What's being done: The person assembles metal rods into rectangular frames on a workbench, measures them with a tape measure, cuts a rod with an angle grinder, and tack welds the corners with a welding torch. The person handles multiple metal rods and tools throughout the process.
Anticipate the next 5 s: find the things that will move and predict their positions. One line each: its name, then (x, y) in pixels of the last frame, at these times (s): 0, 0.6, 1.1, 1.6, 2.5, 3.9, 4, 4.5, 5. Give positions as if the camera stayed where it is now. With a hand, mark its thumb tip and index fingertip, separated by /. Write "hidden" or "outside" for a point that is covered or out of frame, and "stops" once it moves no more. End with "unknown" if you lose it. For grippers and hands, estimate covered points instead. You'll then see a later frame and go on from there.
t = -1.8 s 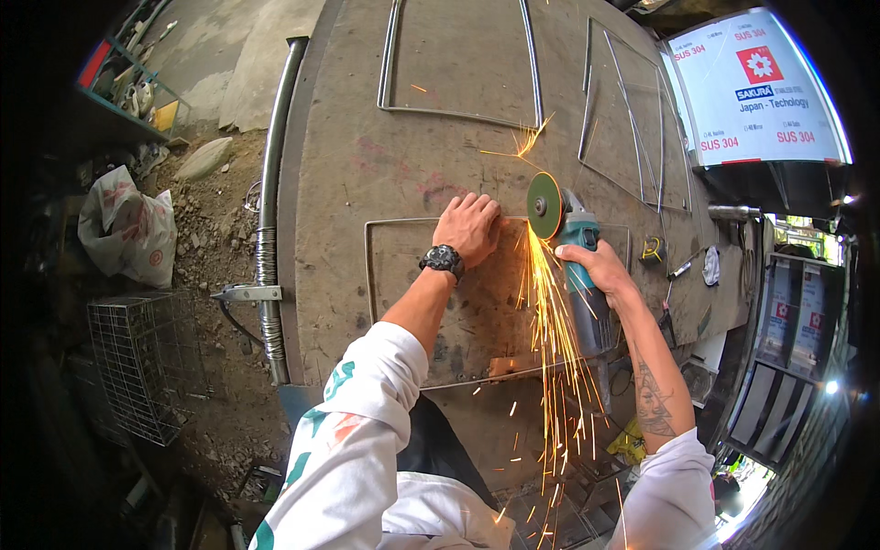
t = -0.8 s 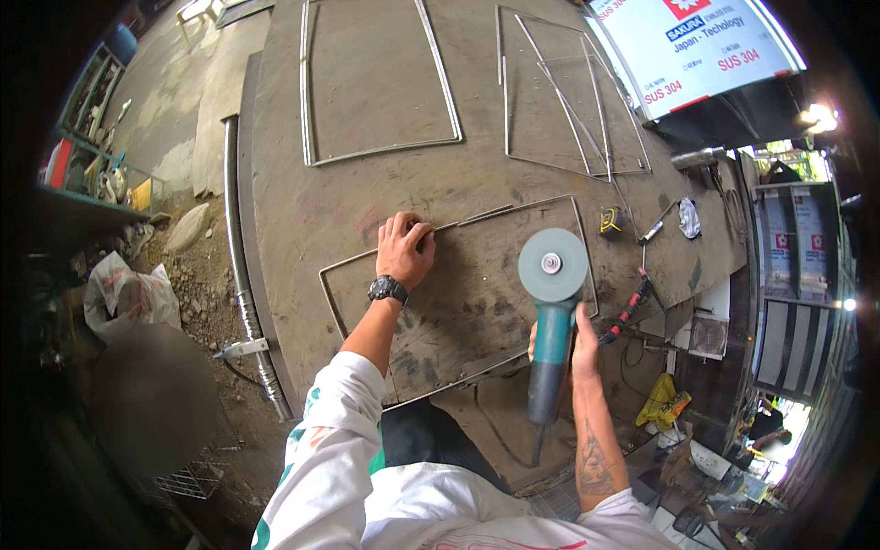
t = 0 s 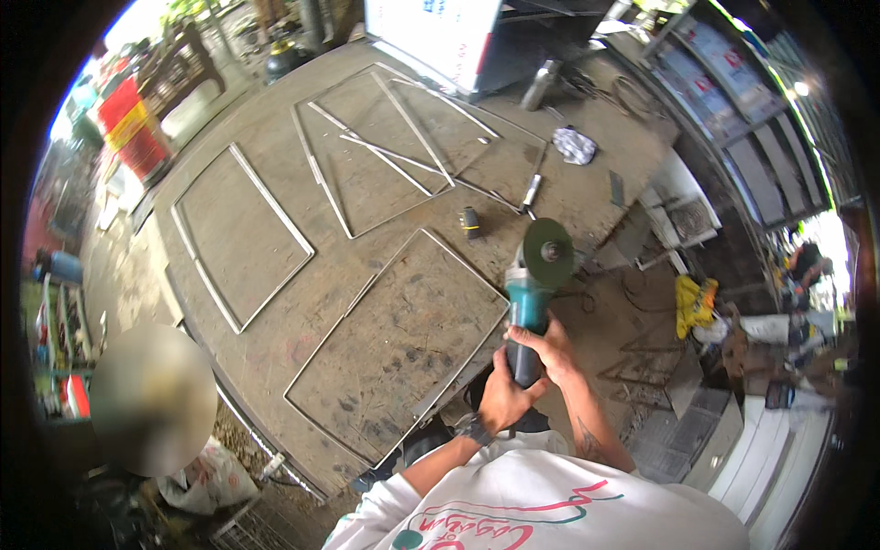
teal angle grinder: (531, 300) (594, 206) stops
rectangular metal rod frame: (396, 340) (396, 340) (396, 340) (396, 340) (397, 352) (400, 370) (389, 363) (387, 347) (392, 339)
short metal rod piece: (360, 294) (356, 297) (335, 284) (405, 230) (510, 159) stops
left hand: (550, 382)/(511, 347) (354, 293)/(345, 288) (339, 278)/(334, 279) (482, 177)/(472, 181) (445, 387)/(444, 389) (335, 339)/(335, 333) (324, 343)/(323, 338) (402, 426)/(400, 421) (401, 408)/(400, 404)
right hand: (514, 328)/(521, 311) (588, 223)/(592, 218) (578, 218)/(593, 208) (528, 240)/(534, 242) (491, 201)/(491, 201) (402, 282)/(402, 279) (400, 272)/(399, 269) (475, 357)/(471, 353) (469, 353)/(466, 352)

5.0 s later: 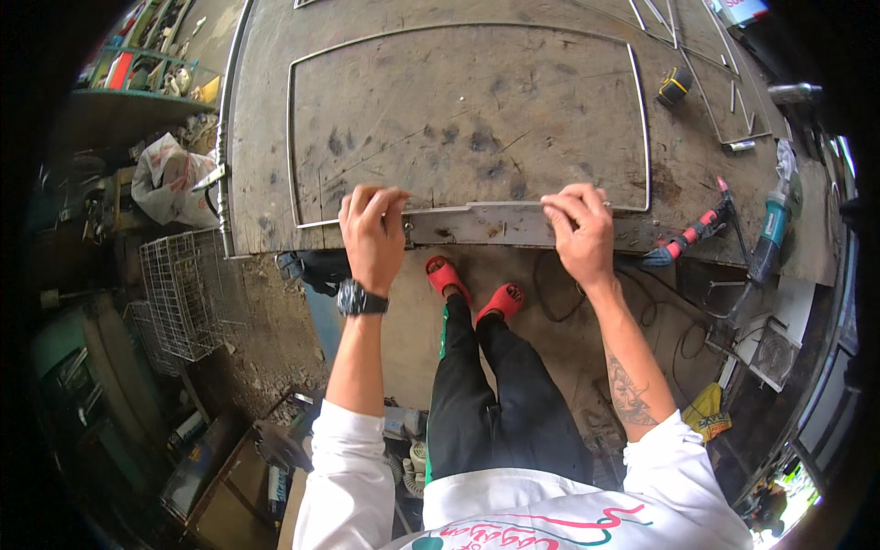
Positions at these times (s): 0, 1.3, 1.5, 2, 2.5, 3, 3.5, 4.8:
red and black welding torch: (701, 225) (701, 225) (701, 225) (701, 225) (701, 225) (701, 225) (701, 225) (646, 229)
left hand: (403, 204)/(406, 197) (421, 241)/(415, 206) (426, 243)/(417, 204) (463, 253)/(446, 206) (503, 268)/(485, 206) (525, 276)/(496, 206) (519, 274)/(495, 206) (506, 244)/(496, 203)
right hand: (550, 211)/(549, 205) (551, 239)/(548, 211) (550, 235)/(548, 208) (546, 237)/(547, 209) (545, 238)/(546, 210) (546, 238)/(546, 209) (678, 220)/(707, 226) (655, 215)/(676, 183)

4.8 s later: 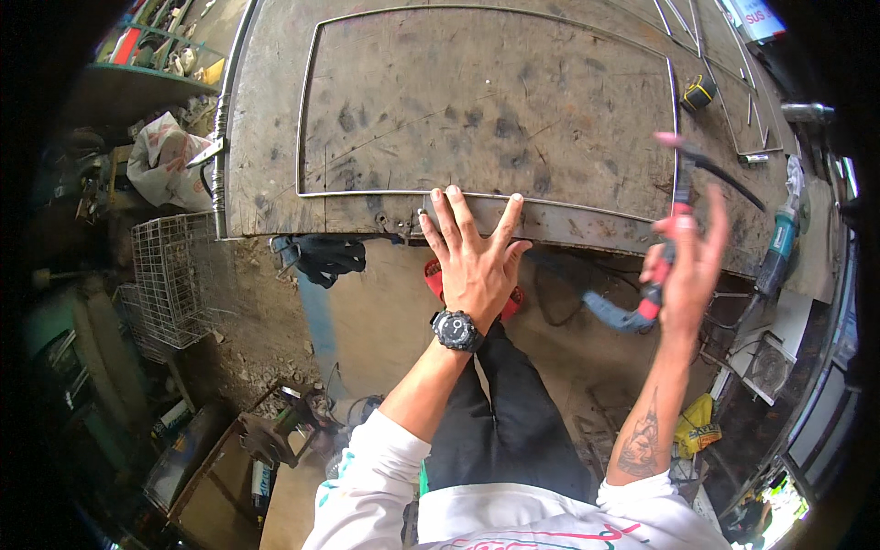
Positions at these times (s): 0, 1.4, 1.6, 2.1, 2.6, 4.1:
red and black welding torch: (671, 234) (574, 243) (568, 241) (562, 245) (559, 243) (553, 246)
left hand: (523, 240)/(517, 195) (526, 240)/(515, 194) (526, 244)/(512, 194) (352, 184)/(342, 176) (354, 190)/(342, 186) (350, 191)/(338, 186)
right hand: (684, 219)/(703, 190) (560, 246)/(572, 205) (571, 245)/(591, 205) (563, 253)/(578, 215) (559, 249)/(573, 212) (553, 254)/(570, 212)

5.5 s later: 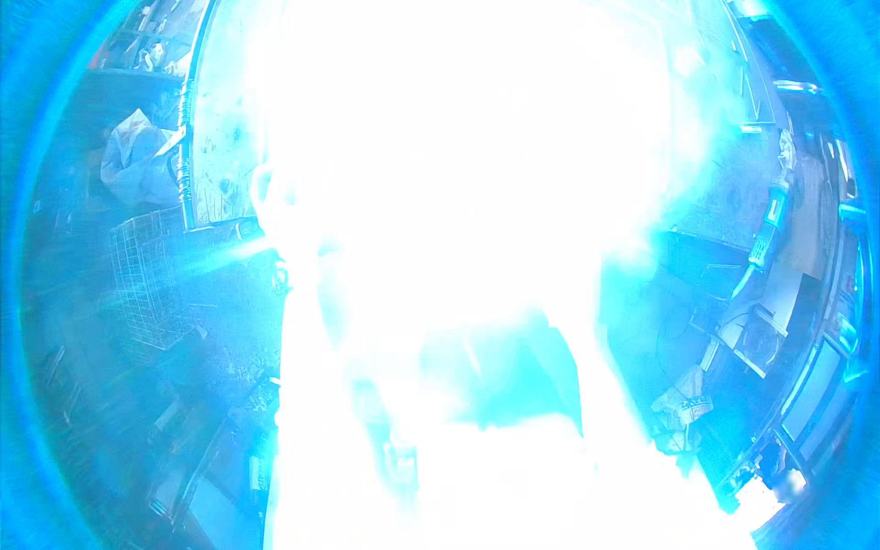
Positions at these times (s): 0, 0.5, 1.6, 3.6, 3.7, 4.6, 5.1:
rectangular metal rod frame: hidden (477, 68) (429, 86) (486, 69) stops
red and black welding torch: hidden (631, 241) (670, 330) (570, 199) stops
left hand: (315, 168)/(303, 160) (302, 166)/(299, 160) (522, 246)/(509, 229) (355, 172)/(368, 165) stops
right hand: (535, 231)/(550, 186) (628, 247)/(659, 219) (681, 332)/(693, 319) (570, 207)/(577, 162) (570, 206)/(577, 160) (566, 205)/(577, 162) (572, 207)/(583, 166)

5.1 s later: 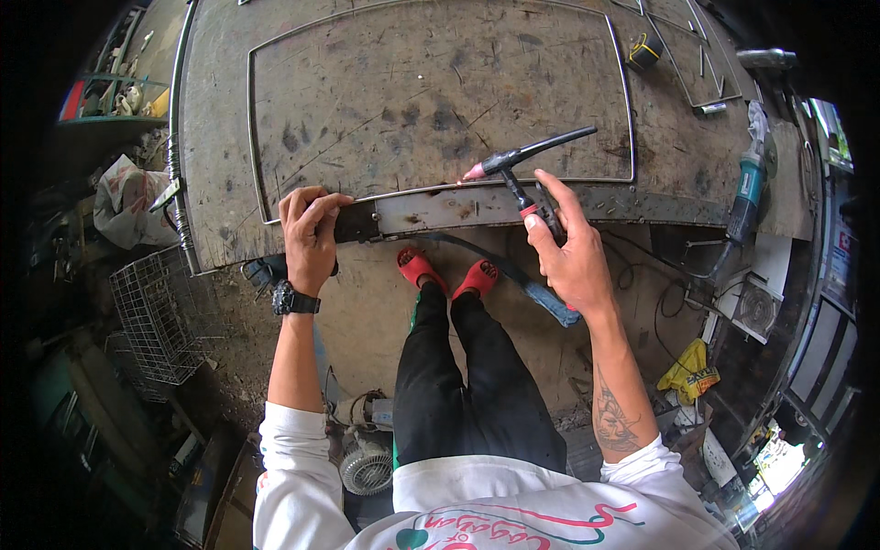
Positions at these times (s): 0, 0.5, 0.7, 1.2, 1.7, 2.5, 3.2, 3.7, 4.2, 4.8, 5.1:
rectangular metal rod frame: (441, 95) (441, 97) (442, 97) (442, 98) (443, 97) (443, 99) (445, 96) (452, 94) (445, 98) (447, 80) (456, 161)
red and black welding torch: (531, 213) (530, 217) (530, 218) (527, 221) (524, 223) (521, 228) (539, 230) (682, 191) (683, 183) stops
left hand: (335, 207)/(343, 201) (331, 209)/(341, 202) (335, 207)/(345, 200) (333, 209)/(342, 201) (335, 208)/(344, 200) (335, 207)/(344, 200) (342, 210)/(344, 200) (347, 200)/(345, 198) (324, 210)/(318, 205) (188, 152)/(167, 138) (123, 163)/(103, 159)
right hand: (533, 221)/(540, 180) (529, 218)/(540, 173) (530, 225)/(539, 184) (526, 225)/(533, 180) (526, 232)/(536, 191) (522, 240)/(533, 197) (537, 237)/(558, 199) (696, 170)/(687, 176) (634, 175)/(650, 155) (729, 146)/(734, 124) (775, 153)/(786, 129)

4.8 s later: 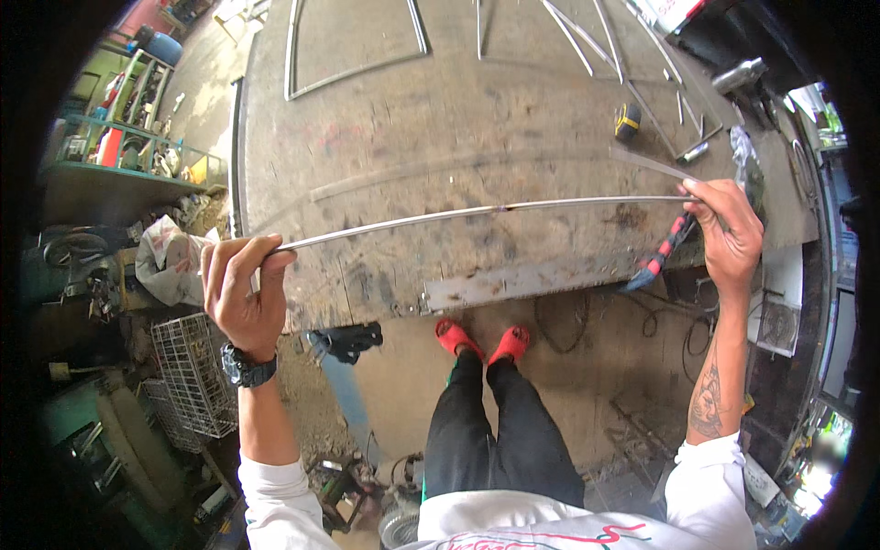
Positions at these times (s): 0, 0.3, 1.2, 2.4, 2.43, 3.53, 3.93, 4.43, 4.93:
rectangular metal rod frame: (474, 199) (486, 265) (389, 439) (459, 212) (457, 203) (449, 198) (449, 198) (463, 194) (458, 197)
yellow and black tape measure: (627, 122) (627, 122) (627, 122) (627, 122) (627, 122) (617, 117) (587, 150) (617, 191) (627, 155)
left hand: (289, 245)/(273, 234) (244, 249)/(225, 242) unknown
right hand: (689, 201)/(688, 183) (719, 198)/(723, 177) unknown

